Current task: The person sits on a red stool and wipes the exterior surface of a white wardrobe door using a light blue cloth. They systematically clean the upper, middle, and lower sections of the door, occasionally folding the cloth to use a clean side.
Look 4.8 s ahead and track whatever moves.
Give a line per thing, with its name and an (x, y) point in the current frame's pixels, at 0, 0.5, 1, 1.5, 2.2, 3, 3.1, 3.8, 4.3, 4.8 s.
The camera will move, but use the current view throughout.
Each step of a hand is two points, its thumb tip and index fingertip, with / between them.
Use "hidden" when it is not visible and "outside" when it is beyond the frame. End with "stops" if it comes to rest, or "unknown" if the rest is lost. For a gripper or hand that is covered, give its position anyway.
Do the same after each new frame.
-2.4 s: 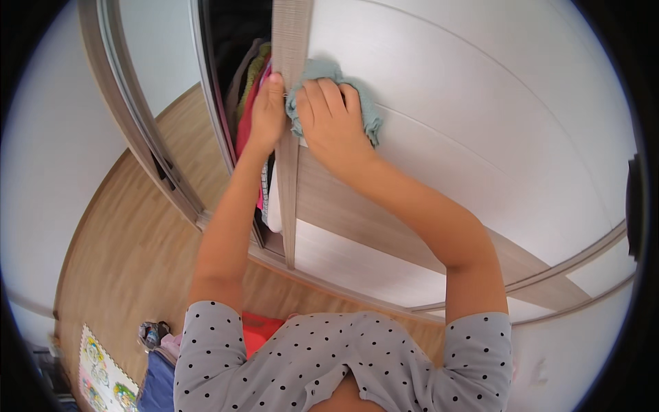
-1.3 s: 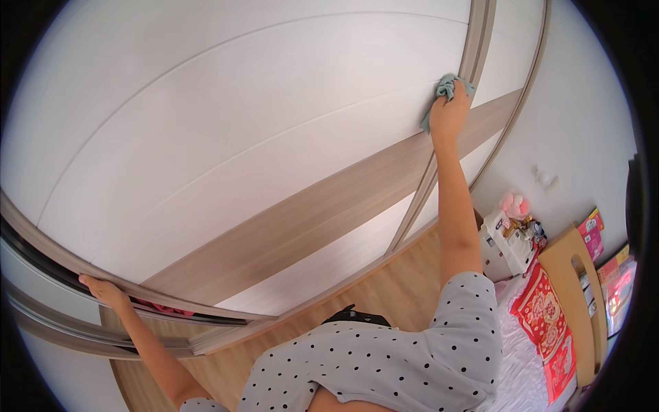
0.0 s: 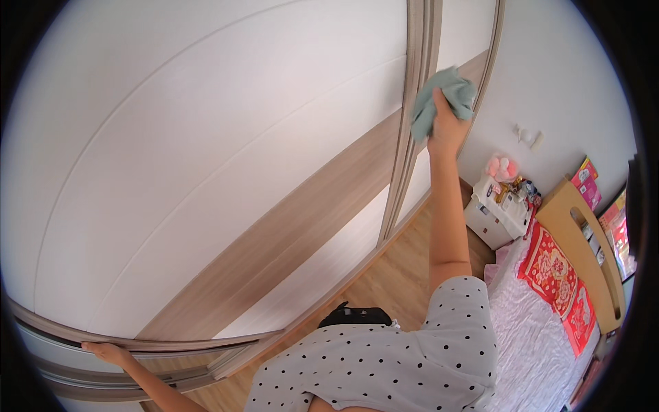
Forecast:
light blue cloth: (441, 101) (406, 76) (403, 79) (218, 205) (158, 296) (55, 279) (60, 281) (325, 144) (234, 233) (227, 214)
left hand: (83, 344)/(86, 337) (82, 343)/(86, 336) (84, 343)/(86, 337) (91, 335)/(95, 320) (98, 320)/(102, 298) (97, 321)/(101, 301) (98, 320)/(102, 300) (93, 338)/(101, 324) (91, 334)/(95, 319) (89, 335)/(91, 324)
right hand: (432, 92)/(442, 83) (403, 79)/(414, 58) (405, 84)/(407, 63) (214, 213)/(192, 207) (161, 308)/(148, 315) (42, 280)/(28, 284) (50, 280)/(34, 285) (293, 141)/(316, 109) (226, 249)/(208, 236) (225, 229)/(206, 213)

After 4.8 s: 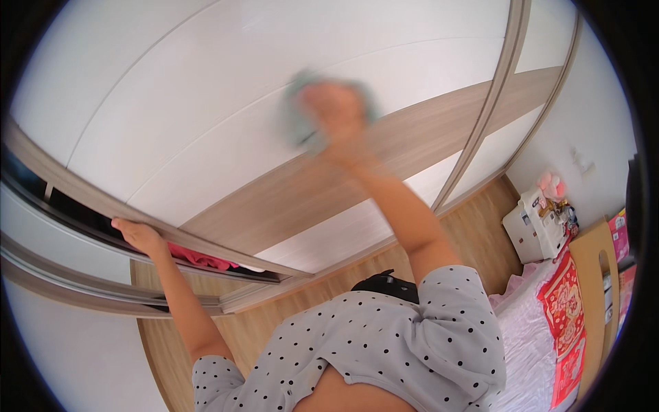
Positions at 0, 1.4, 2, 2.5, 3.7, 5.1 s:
light blue cloth: (327, 111) (458, 108) (473, 118) (459, 154) (270, 257) (286, 269)
left hand: (114, 219)/(119, 212) (106, 217)/(120, 204) (102, 220)/(113, 214) (101, 218)/(108, 214) (180, 235)/(192, 226) (250, 251)/(253, 246)
right hand: (317, 129)/(309, 102) (454, 104)/(461, 92) (465, 119)/(479, 108) (454, 149)/(459, 147) (269, 233)/(259, 234) (293, 274)/(284, 261)

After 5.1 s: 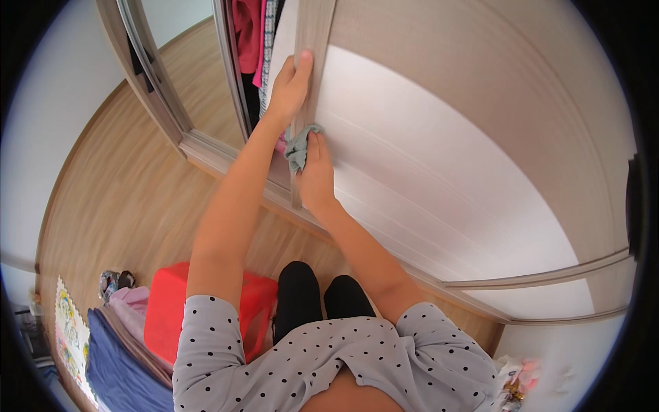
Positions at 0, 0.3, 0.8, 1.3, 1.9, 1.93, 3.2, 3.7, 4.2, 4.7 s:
light blue cloth: (300, 148) (349, 198) (337, 111) (505, 233) (354, 128) (355, 127) (356, 81) (349, 78) (356, 76) (524, 207)
left hand: (307, 51)/(310, 63) (298, 87)/(307, 94) (299, 89)/(313, 94) (299, 90)/(307, 94) (304, 91)/(312, 93) (303, 92)/(310, 93) (302, 92)/(306, 100) (305, 93)/(309, 96) (303, 92)/(308, 99) (281, 89)/(290, 93)
right hand: (299, 164)/(313, 135) (356, 181)/(352, 174) (335, 122)/(327, 101) (494, 205)/(513, 216) (352, 130)/(331, 110) (352, 127)/(332, 107) (349, 79)/(338, 62) (344, 71)/(328, 52) (346, 76)/(335, 57) (520, 193)/(531, 186)

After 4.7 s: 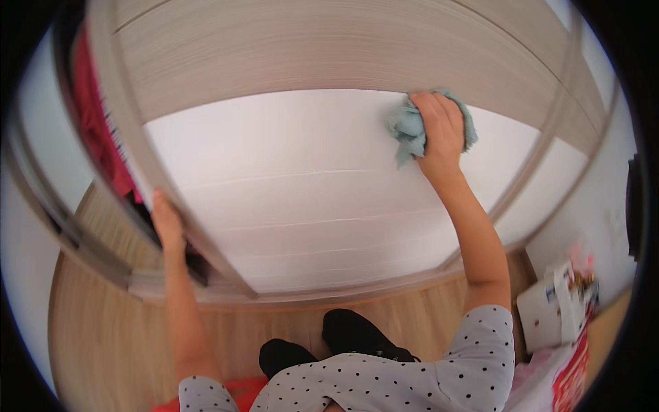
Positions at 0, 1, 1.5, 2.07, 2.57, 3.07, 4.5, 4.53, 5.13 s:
light blue cloth: (427, 126) (524, 146) (522, 149) (526, 137) (497, 207) (495, 211) (417, 263) (416, 266) (474, 225)
left hand: (155, 194)/(167, 195) (137, 189)/(139, 191) (137, 192)/(138, 193) (137, 191)/(139, 193) (138, 188)/(140, 191) (184, 229)/(176, 221) (419, 258)/(425, 241) (421, 259)/(426, 241) (237, 196)/(231, 189)
right hand: (413, 118)/(414, 99) (522, 147)/(535, 133) (522, 150)/(531, 134) (529, 141)/(537, 130) (508, 193)/(505, 190) (505, 195)/(497, 191) (429, 259)/(424, 246) (427, 260)/(422, 247) (488, 205)/(486, 198)

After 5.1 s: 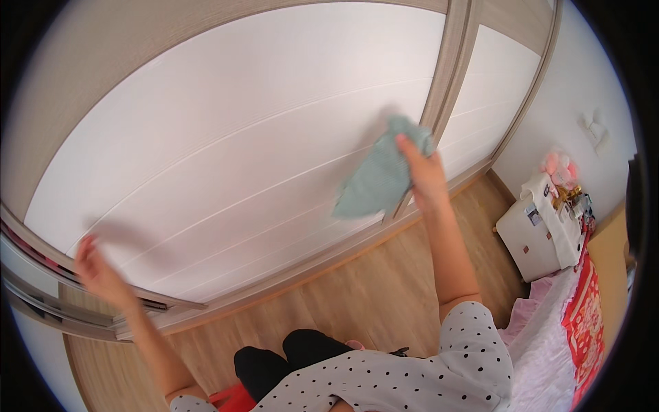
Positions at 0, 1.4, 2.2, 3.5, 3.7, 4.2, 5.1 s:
light blue cloth: (383, 172) (399, 114) (389, 129) (97, 263) (90, 278) (158, 232) (202, 290)
left hand: (96, 246)/(91, 241) (60, 256)/(56, 256) (61, 257)/(57, 256) (50, 266)/(60, 247) (56, 267)/(60, 248) (66, 261)/(66, 251) (176, 273)/(190, 255)
right hand: (395, 140)/(394, 131) (402, 101)/(389, 85) (403, 95)/(393, 82) (77, 244)/(74, 244) (77, 259)/(72, 259) (161, 200)/(133, 198) (201, 274)/(201, 255)

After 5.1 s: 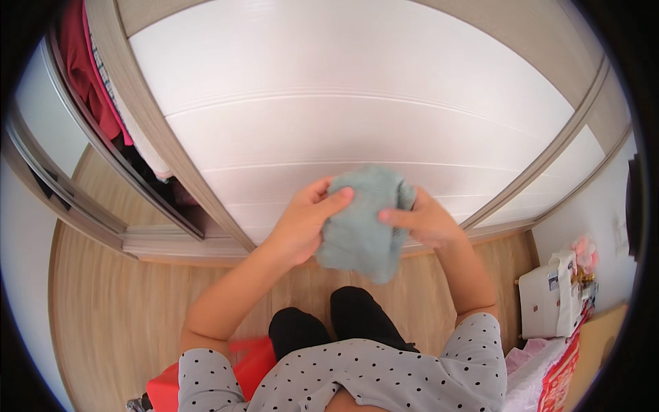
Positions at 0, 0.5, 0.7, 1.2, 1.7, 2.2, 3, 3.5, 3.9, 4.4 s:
light blue cloth: (364, 221) (502, 94) outside (244, 177) (250, 175) (269, 165) (235, 169) (430, 174) (405, 168) (510, 179)
left hand: (355, 193)/(355, 184) (116, 129)/(123, 118) (131, 110)/(155, 103) (137, 108)/(161, 99) (138, 110)/(160, 98) (147, 110)/(159, 99) (142, 110)/(158, 99) (135, 108)/(152, 103) (119, 116)/(134, 111) (113, 118)/(124, 115)
right hand: (385, 204)/(371, 188) (500, 78)/(511, 76) (327, 20)/outside (226, 183)/(210, 174) (228, 174)/(219, 173) (236, 175)/(250, 173) (211, 176)/(225, 175) (421, 178)/(415, 165) (401, 182)/(391, 166) (504, 180)/(510, 171)

